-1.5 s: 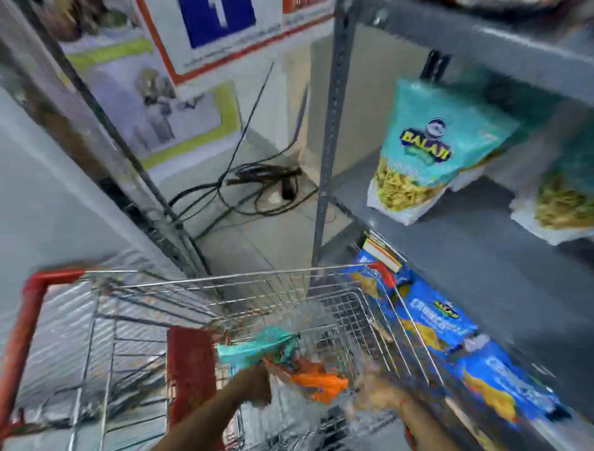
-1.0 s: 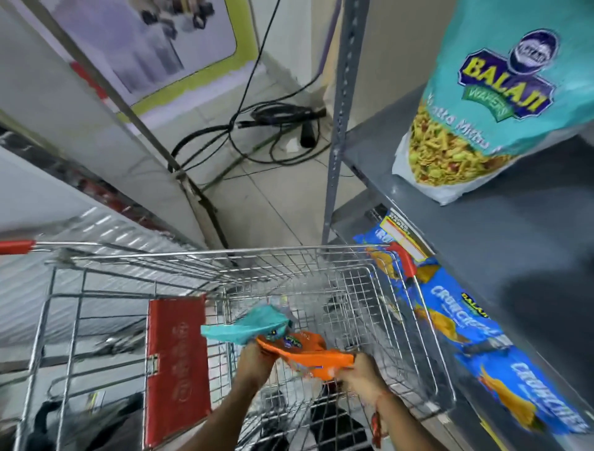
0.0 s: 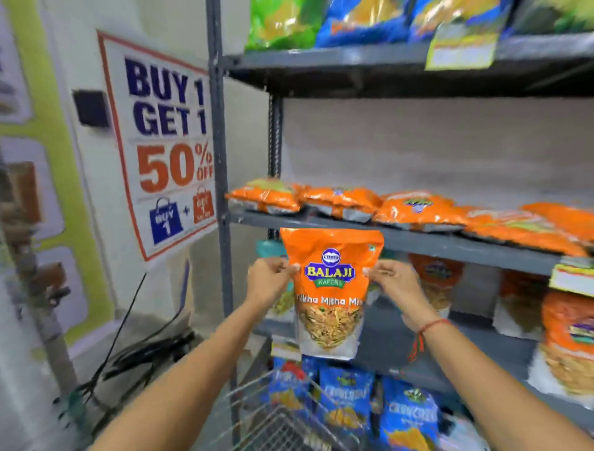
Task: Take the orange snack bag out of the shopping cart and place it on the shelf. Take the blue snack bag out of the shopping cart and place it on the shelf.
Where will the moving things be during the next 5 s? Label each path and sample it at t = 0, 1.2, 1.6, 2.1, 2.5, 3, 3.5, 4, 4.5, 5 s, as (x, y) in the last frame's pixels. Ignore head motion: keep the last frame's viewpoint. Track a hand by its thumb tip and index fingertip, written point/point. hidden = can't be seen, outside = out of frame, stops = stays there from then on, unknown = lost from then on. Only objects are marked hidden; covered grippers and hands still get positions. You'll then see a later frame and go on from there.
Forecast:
orange Balaji Tikha Mitha Mix pouch: (330, 291) (435, 323) (449, 323) (454, 319) stops
teal Balaji Khatta Mitha pouch: outside outside outside outside outside outside outside (256, 400) (342, 269) (368, 284)
left hand: (301, 266)/(296, 279) (416, 296)/(418, 304) (435, 297)/(432, 305) (417, 297)/(411, 295) (278, 313)/(275, 311) outside outside (223, 396)/(225, 411) (305, 231)/(306, 240) (333, 246)/(336, 253)
right hand: (362, 271)/(364, 277) (472, 302)/(473, 305) (487, 306)/(487, 307) (484, 287)/(502, 290) (326, 299)/(330, 297) outside outside (280, 395)/(282, 394) (373, 248)/(377, 256) (400, 264)/(400, 272)

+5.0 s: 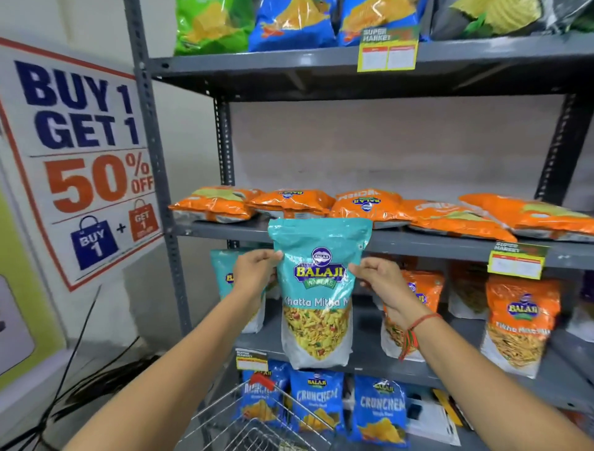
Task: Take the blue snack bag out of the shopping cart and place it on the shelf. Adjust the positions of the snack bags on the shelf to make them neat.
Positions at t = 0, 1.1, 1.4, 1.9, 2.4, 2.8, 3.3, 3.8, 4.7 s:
orange Balaji Tikha Mitha Mix pouch: (413, 312) (413, 312) (413, 312) (413, 312) (413, 312) (413, 312) (402, 309) stops
teal Balaji Khatta Mitha pouch: (318, 290) (330, 298) (331, 302) (325, 299) stops
left hand: (281, 255)/(284, 261) (314, 288)/(312, 287) (325, 337)/(308, 326) (314, 331)/(302, 319) (347, 323)/(339, 314) (391, 340)/(380, 329) (391, 342)/(381, 332) (405, 339)/(398, 335) (507, 356)/(489, 344)
right hand: (349, 266)/(349, 274) (345, 297)/(347, 295) (335, 345)/(338, 323) (322, 339)/(330, 320) (366, 347)/(380, 326) (428, 354)/(443, 342) (410, 351)/(416, 336) (433, 360)/(451, 341) (522, 370)/(525, 352)

